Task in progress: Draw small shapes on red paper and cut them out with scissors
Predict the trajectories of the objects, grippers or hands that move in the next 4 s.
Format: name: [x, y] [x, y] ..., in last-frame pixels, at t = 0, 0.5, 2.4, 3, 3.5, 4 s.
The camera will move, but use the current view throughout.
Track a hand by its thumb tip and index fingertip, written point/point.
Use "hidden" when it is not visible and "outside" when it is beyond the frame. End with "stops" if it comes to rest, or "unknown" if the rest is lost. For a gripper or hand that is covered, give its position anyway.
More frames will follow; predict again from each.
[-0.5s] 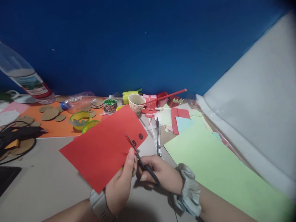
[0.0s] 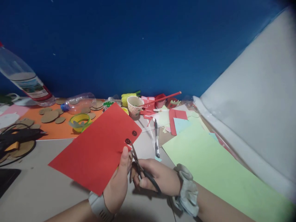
black-handled scissors: [138, 166] [145, 150] [144, 152] [143, 155] [142, 156] [140, 155]
red paper sheet: [99, 148] [105, 145] [104, 144] [106, 143] [102, 144] [101, 140]
left hand: [127, 147]/[133, 151] [126, 152]/[132, 166] [126, 147]/[127, 167] [130, 151]/[130, 165] [127, 148]/[128, 168] [123, 148]/[126, 166]
right hand: [139, 184]/[135, 179] [147, 164]/[138, 168] [145, 166]/[146, 168] [143, 172]/[144, 172] [141, 171]/[144, 173] [139, 172]/[143, 174]

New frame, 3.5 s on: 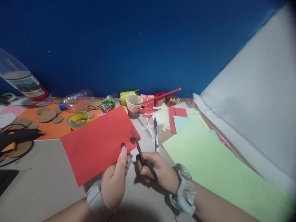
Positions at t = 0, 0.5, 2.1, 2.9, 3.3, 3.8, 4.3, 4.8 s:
black-handled scissors: [141, 155] [139, 154] [137, 157] [138, 162] [139, 159] stops
red paper sheet: [100, 144] [99, 140] [111, 126] [121, 130] [125, 130] [126, 129] stops
left hand: [126, 148]/[127, 167] [121, 148]/[125, 166] [118, 139]/[123, 144] [124, 144]/[127, 151] [127, 145]/[129, 136] [126, 145]/[133, 142] [125, 144]/[125, 158] [125, 144]/[128, 153]
right hand: [140, 171]/[144, 172] [138, 172]/[142, 173] [135, 175]/[138, 176] [138, 178]/[136, 177] [137, 175]/[139, 174] [141, 175]/[138, 175] stops

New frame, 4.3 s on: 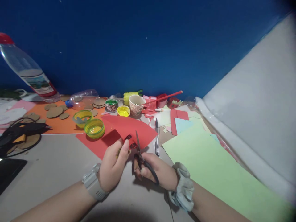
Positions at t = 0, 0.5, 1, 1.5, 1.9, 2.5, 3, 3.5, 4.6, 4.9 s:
black-handled scissors: [140, 156] [140, 155] [139, 154] [138, 153] [138, 154] [138, 153] [138, 153] [138, 152] [185, 124] [170, 128]
red paper sheet: [130, 128] [130, 127] [129, 125] [128, 121] [131, 119] [128, 127] [128, 124] [130, 118] [202, 120] [185, 123]
right hand: [142, 170]/[138, 172] [140, 170]/[139, 172] [139, 171]/[140, 171] [139, 171]/[142, 172] [138, 172]/[142, 173] [136, 172]/[142, 173] [135, 171]/[140, 172] [135, 171]/[141, 172] [198, 117]/[184, 125] [179, 122]/[165, 125]

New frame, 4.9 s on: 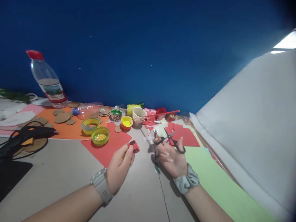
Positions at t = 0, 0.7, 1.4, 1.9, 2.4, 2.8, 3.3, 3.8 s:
black-handled scissors: [169, 139] [162, 157] hidden hidden [152, 152] [160, 159] [144, 161] [142, 166]
small red paper piece with two drawn black shapes: [134, 146] [147, 161] [143, 154] [141, 153] [140, 152] [142, 158] [138, 154] [137, 156]
left hand: [133, 146]/[131, 157] [146, 157]/[140, 170] [139, 149]/[138, 163] [137, 147]/[136, 161] [138, 150]/[136, 158] [143, 155]/[141, 165] [139, 152]/[138, 159] [140, 153]/[140, 160]
right hand: [177, 135]/[165, 137] [146, 158]/[150, 162] unknown

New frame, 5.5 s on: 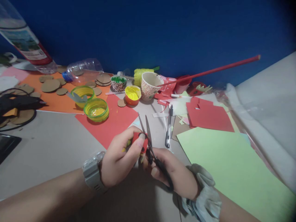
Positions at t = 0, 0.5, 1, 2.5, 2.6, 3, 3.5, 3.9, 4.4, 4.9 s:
right hand: [141, 168]/[149, 170] [143, 169]/[153, 170] [152, 170]/[153, 169] [138, 164]/[149, 163] [142, 166]/[150, 165] [152, 171]/[152, 168] [151, 171]/[152, 168] [151, 169]/[152, 168] [150, 171]/[152, 168] [149, 171]/[150, 169]

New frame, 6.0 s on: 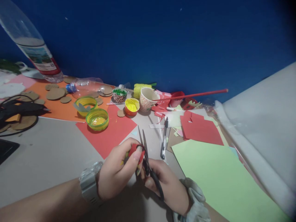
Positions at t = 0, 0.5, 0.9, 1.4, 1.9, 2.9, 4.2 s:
small red paper piece with two drawn black shapes: [137, 152] [137, 153] [137, 153] [136, 153] [136, 152] [135, 150] [132, 148]
left hand: [140, 148]/[141, 156] [140, 150]/[141, 159] [140, 148]/[142, 157] [140, 149]/[141, 157] [139, 148]/[140, 158] [140, 147]/[139, 158] [140, 148]/[136, 161]
right hand: [146, 182]/[146, 181] [147, 183]/[146, 182] [147, 183]/[146, 182] [147, 183]/[146, 182] [146, 183]/[147, 181] [147, 183]/[146, 180] [153, 183]/[147, 185]

